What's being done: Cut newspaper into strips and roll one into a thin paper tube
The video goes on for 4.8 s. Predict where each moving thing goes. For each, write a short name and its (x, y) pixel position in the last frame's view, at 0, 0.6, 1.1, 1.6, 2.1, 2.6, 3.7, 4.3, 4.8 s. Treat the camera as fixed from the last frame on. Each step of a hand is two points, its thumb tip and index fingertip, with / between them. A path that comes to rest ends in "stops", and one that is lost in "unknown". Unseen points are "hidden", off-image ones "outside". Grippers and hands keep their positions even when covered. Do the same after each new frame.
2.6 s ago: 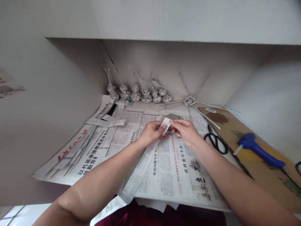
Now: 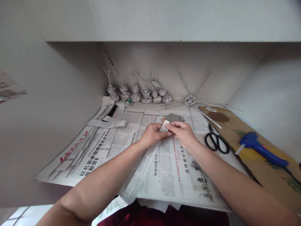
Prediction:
newspaper strip rolled into a tube: (161, 133) (162, 133) (163, 134) (164, 134) (165, 133) (166, 134) (169, 136) stops
left hand: (173, 133)/(169, 135) (173, 130)/(170, 135) (174, 133)/(171, 139) (175, 135)/(172, 141) (175, 134)/(172, 140) (176, 135)/(173, 142) (177, 138)/(174, 145) stops
right hand: (164, 125)/(166, 126) (164, 126)/(165, 126) (164, 125)/(169, 129) (167, 123)/(166, 124) (171, 118)/(171, 120) (165, 126)/(168, 129) (168, 122)/(172, 127) (169, 122)/(171, 127) (173, 118)/(171, 119)

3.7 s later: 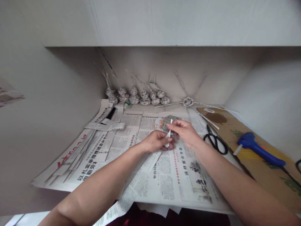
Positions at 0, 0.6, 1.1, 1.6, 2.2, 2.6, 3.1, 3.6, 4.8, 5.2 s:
small grey cloth: (171, 121) (171, 121) (171, 121) (172, 126) (170, 129) (170, 132) (172, 132) (179, 117) (167, 124) (167, 124)
right hand: (166, 124)/(171, 128) (167, 124)/(170, 129) (171, 120)/(169, 121) (171, 124)/(171, 125) (169, 123)/(171, 128) (170, 130)/(167, 132) (173, 132)/(168, 130) (180, 120)/(179, 114) (167, 124)/(167, 127) (169, 122)/(168, 123)

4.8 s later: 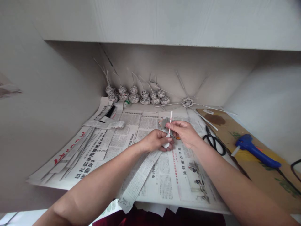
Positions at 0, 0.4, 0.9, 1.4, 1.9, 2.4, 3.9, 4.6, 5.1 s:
newspaper strip rolled into a tube: (168, 136) (169, 136) (171, 138) (171, 138) (171, 137) (170, 136) (173, 132) stops
right hand: (167, 124)/(167, 127) (169, 122)/(168, 123) (173, 118)/(173, 121) (171, 120)/(171, 123) (171, 121)/(172, 124) (171, 122)/(170, 125) (172, 120)/(172, 124) stops

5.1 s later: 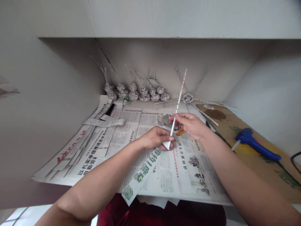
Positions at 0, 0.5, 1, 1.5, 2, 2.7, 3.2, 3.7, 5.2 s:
newspaper strip rolled into a tube: (174, 126) (174, 124) (174, 121) (174, 118) (176, 116) (175, 112) (177, 109) (176, 107) (179, 105)
left hand: (177, 139)/(176, 144) (178, 141)/(176, 145) (177, 141)/(176, 144) (177, 141)/(176, 144) (178, 142)/(176, 145) (178, 141)/(176, 145) (178, 143)/(177, 145) (178, 142)/(176, 145) (178, 146)/(177, 149)

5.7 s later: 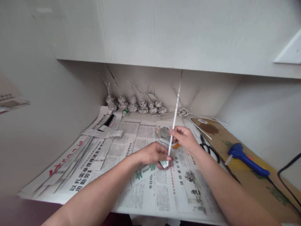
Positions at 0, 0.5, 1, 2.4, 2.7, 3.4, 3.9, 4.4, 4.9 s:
newspaper strip rolled into a tube: (175, 118) (171, 112) (166, 111) (171, 110) (172, 110) (178, 111) (181, 111) (181, 111) (184, 111)
left hand: (174, 161)/(173, 163) (173, 156)/(172, 158) (173, 153)/(172, 154) (172, 155)/(171, 156) stops
right hand: (170, 127)/(171, 135) (168, 135)/(168, 136) (168, 133)/(170, 135) (166, 132)/(164, 134) (168, 132)/(166, 133) (169, 130)/(169, 132) (170, 130)/(169, 130) (171, 129)/(168, 130) (174, 126)/(172, 129)

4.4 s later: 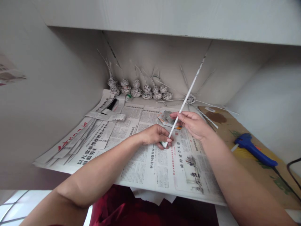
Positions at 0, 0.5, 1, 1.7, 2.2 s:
newspaper strip rolled into a tube: (189, 94) (193, 94) (197, 92) (217, 105) (213, 113)
left hand: (174, 142)/(174, 142) (174, 142)/(174, 141) (169, 135)/(170, 133) (156, 113)/(153, 111) (152, 112)/(149, 107)
right hand: (176, 114)/(173, 115) (179, 111)/(177, 114) (181, 110)/(178, 111) (181, 109)/(181, 109) (175, 113)/(176, 112)

